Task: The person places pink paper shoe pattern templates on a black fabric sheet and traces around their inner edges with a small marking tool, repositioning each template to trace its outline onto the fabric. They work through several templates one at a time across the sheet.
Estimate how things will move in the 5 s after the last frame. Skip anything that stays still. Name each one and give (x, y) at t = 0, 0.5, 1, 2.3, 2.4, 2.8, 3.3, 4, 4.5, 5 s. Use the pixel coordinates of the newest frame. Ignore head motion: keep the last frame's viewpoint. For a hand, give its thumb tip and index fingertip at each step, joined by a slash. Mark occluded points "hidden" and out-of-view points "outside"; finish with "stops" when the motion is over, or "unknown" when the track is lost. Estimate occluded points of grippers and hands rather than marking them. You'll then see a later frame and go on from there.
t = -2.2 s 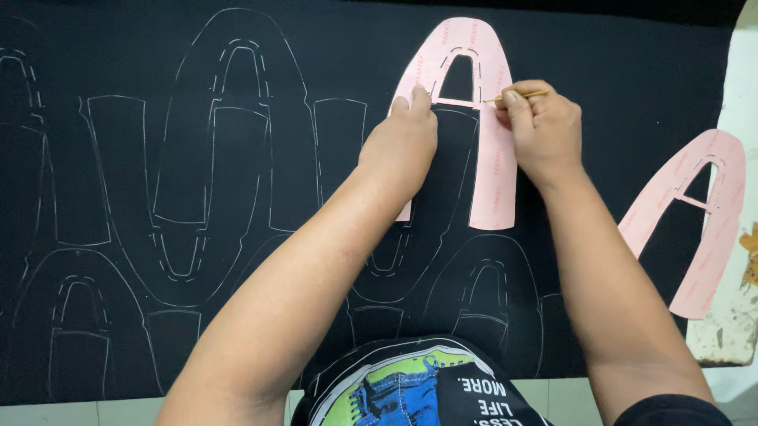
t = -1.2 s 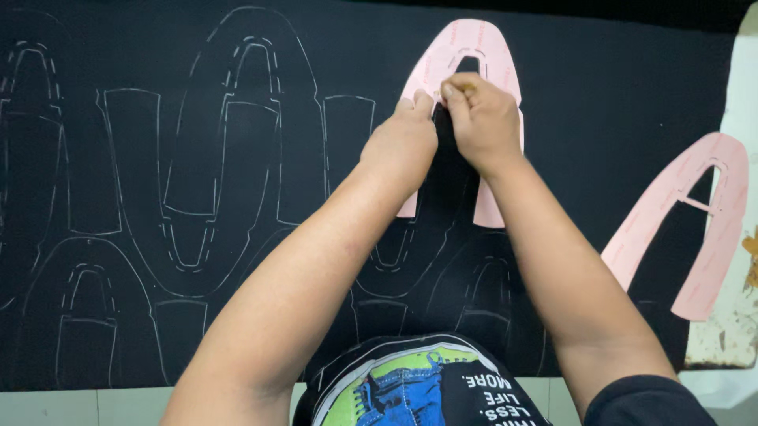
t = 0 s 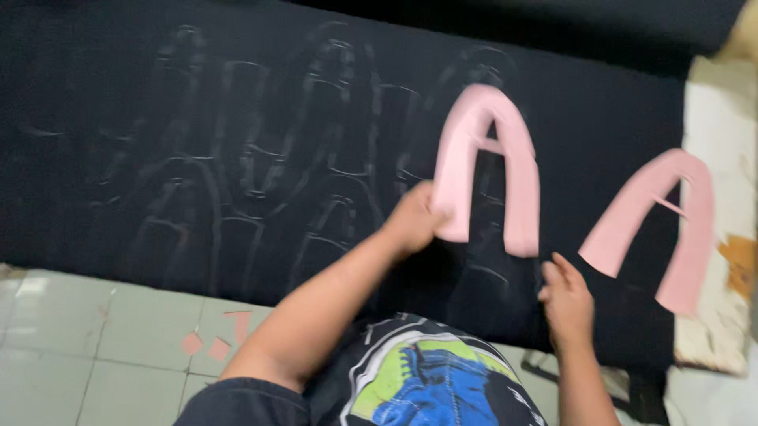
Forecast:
pink U-shaped paper shoe template: (489, 146) (456, 230) (452, 228) (441, 186) (441, 185) (449, 184) (559, 203) (597, 204) stops
pink U-shaped paper shoe template: (669, 206) (669, 206) (669, 206) (675, 206) (672, 205) (672, 205) (697, 215) (717, 219) stops
left hand: (452, 210)/(451, 194) (196, 139)/(177, 120) (268, 152)/(243, 119) (401, 213)/(382, 193) (401, 214)/(382, 196) (406, 213)/(390, 196) (503, 224)/(501, 198) (543, 187)/(547, 159) (545, 193)/(544, 167) (543, 192)/(545, 168)
right hand: (548, 262)/(557, 251) (440, 285)/(472, 261) (426, 300)/(477, 289) (669, 286)/(709, 285) (673, 295)/(724, 298) (673, 295)/(723, 294) (717, 292)/(720, 297) (640, 204)/(638, 202) (629, 205)/(639, 196) (626, 204)/(637, 194)

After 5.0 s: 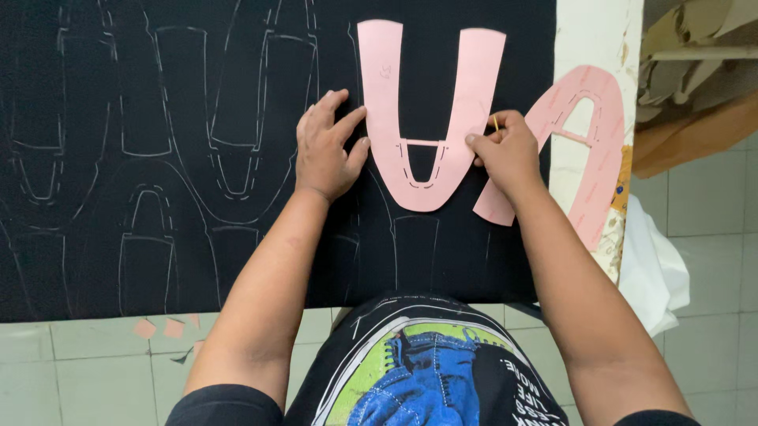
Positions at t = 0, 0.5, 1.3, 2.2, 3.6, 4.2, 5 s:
thin gold marking pen: (495, 123) (493, 127) (487, 129) (499, 128) (496, 136) stops
left hand: (368, 141)/(364, 110) (358, 136)/(365, 109) (367, 140)/(363, 111) (367, 140)/(364, 113) (366, 139)/(366, 110) (378, 151)/(365, 111) (385, 191)/(369, 127)
right hand: (469, 137)/(485, 121) (469, 139)/(486, 122) (467, 141)/(484, 129) (473, 141)/(488, 117) (475, 156)/(487, 116) (470, 160)/(487, 115) (473, 169)/(489, 118)

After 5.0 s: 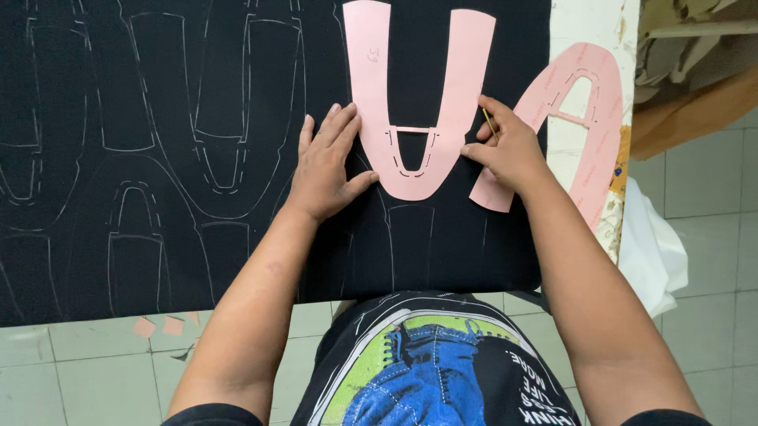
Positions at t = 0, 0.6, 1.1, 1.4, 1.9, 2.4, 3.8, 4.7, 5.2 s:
thin gold marking pen: (488, 121) (498, 103) (513, 21) (514, 21) (514, 23) (514, 25) (455, 142) (354, 138) (340, 40)
left hand: (377, 179)/(358, 113) (375, 175)/(359, 111) (389, 188)/(364, 140) (391, 188)/(368, 140) (391, 191)/(365, 144) (390, 190)/(367, 144) (404, 185)/(381, 147) (410, 169)/(374, 142) (381, 155)/(369, 104)
right hand: (467, 154)/(483, 100) (480, 121)/(482, 103) (470, 41)/(488, 5) (470, 45)/(487, 9) (475, 48)/(488, 10) (473, 52)/(491, 6) (459, 144)/(455, 141) (348, 126)/(353, 129) (335, 40)/(342, 40)

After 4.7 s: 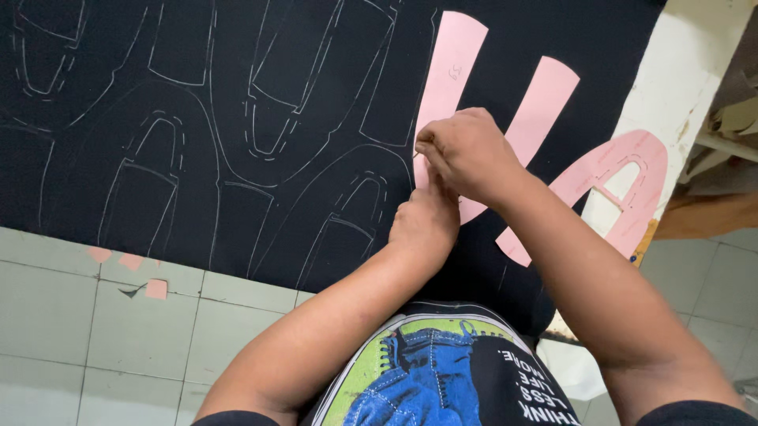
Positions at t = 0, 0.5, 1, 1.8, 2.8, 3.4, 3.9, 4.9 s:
thin gold marking pen: (422, 153) (443, 53) (452, 12) outside (475, 71) (466, 115) (479, 139) (471, 153)
left hand: (454, 196)/(427, 157) (432, 174)/(438, 120) (425, 168)/(441, 94) (422, 159)/(442, 93) (419, 203)/(443, 94) (426, 194)/(446, 93) (429, 187)/(446, 94) (427, 205)/(445, 95)
right hand: (420, 140)/(423, 143) (438, 51)/(443, 53) outside outside (480, 62)/(483, 65) (478, 103)/(476, 103) (475, 138)/(469, 137) (470, 160)/(468, 155)

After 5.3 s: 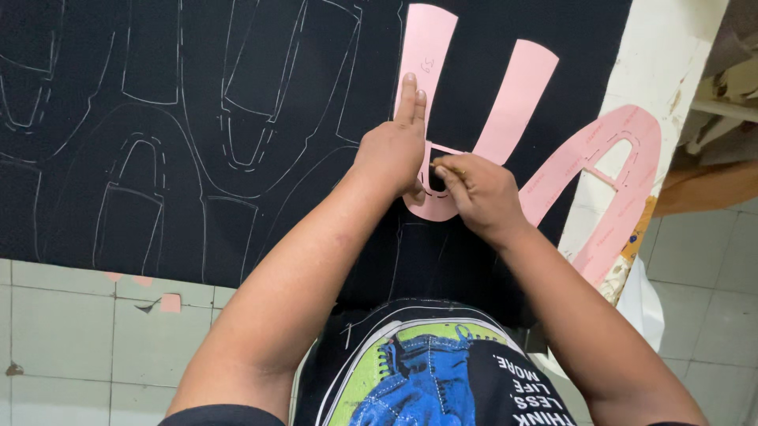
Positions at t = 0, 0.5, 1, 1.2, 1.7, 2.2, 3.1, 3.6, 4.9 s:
thin gold marking pen: (445, 167) (476, 157) (443, 185) (449, 146) (437, 157) (444, 172) (437, 198) (465, 204) (494, 174)
left hand: (408, 205)/(416, 90) (409, 205)/(415, 91) (408, 201)/(414, 91) (409, 202)/(416, 92) (409, 205)/(417, 90) (408, 202)/(416, 92) (411, 204)/(414, 91) (413, 207)/(415, 93) (414, 195)/(408, 120)
right hand: (443, 173)/(438, 168) (468, 159)/(472, 159) (438, 184)/(438, 181) (449, 148)/(444, 145) (433, 159)/(433, 154) (435, 174)/(435, 173) (438, 203)/(438, 200) (457, 204)/(457, 201) (483, 176)/(481, 174)

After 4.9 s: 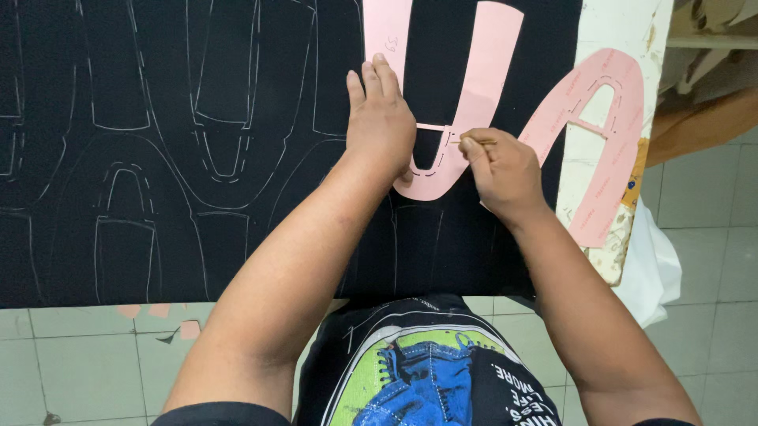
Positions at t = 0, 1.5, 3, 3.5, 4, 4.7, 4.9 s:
thin gold marking pen: (475, 141) (477, 120) (486, 65) (495, 9) outside outside outside
left hand: (400, 178)/(381, 102) (396, 168)/(382, 94) (416, 120)/(416, 74) (430, 131)/(464, 96) (423, 146)/(467, 95) (433, 134)/(470, 93) (427, 142)/(469, 96)
right hand: (464, 145)/(463, 143) (468, 120)/(465, 121) (474, 64)/(477, 66) (490, 6)/(490, 11) outside outside outside

